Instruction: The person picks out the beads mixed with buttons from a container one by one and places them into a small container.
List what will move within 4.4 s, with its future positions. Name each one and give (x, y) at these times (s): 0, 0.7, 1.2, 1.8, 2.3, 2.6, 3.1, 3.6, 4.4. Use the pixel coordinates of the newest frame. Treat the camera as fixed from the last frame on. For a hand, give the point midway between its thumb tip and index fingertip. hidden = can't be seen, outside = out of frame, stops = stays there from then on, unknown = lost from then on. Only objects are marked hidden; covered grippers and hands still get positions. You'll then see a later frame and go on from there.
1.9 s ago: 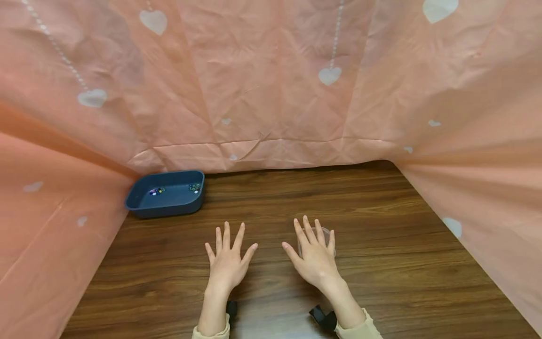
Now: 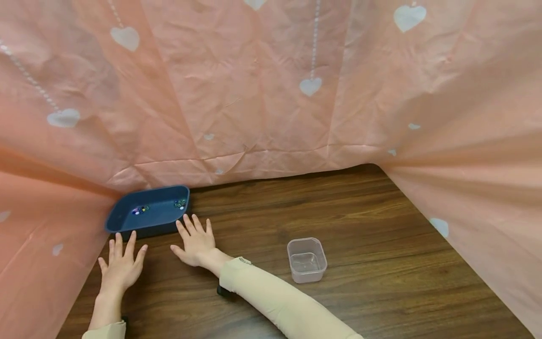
blue plastic tray: (149, 211) (149, 211) (150, 211) (153, 213) (155, 215) (158, 216) (161, 219) (165, 222) (171, 228)

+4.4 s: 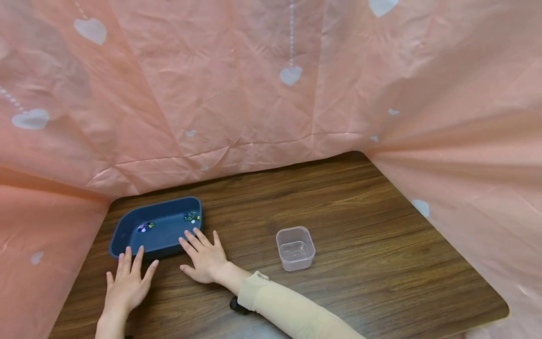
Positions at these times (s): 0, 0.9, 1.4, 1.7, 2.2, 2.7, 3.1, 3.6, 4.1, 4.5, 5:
blue plastic tray: (157, 228) (164, 232) (168, 236) (171, 239) (175, 241) (180, 245) (184, 248) (190, 250) (197, 252) (202, 253) (209, 255)
left hand: (154, 254) (163, 261) (169, 267) (172, 270) (177, 274) (182, 279) (186, 283) (192, 288) (201, 292) unknown

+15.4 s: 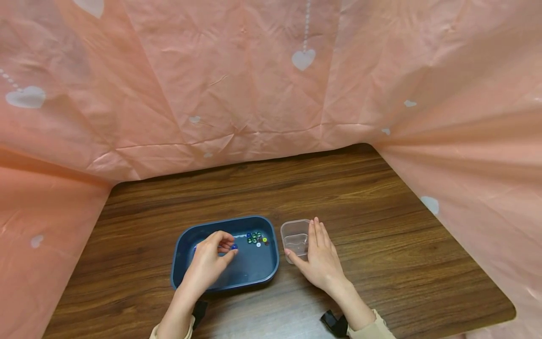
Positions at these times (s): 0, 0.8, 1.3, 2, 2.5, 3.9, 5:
blue glass bead: (235, 247) (243, 246) (249, 244) (259, 239) (267, 240) (284, 235) (299, 231)
left hand: (240, 247) (250, 245) (254, 243) (265, 240) (273, 241) (291, 235) (305, 230)

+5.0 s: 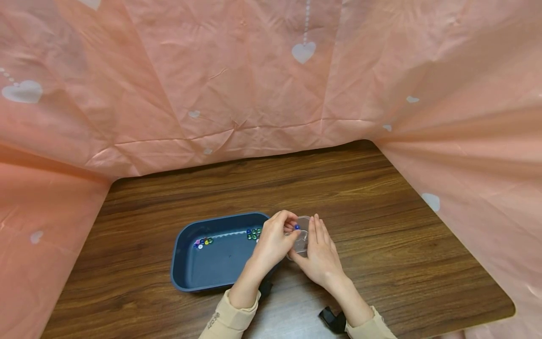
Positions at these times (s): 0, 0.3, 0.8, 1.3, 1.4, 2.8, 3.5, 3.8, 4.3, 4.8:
left hand: (304, 226) (305, 225) (305, 223) (303, 222) (303, 222) (295, 224) (287, 224) (283, 226) (274, 227) (263, 228)

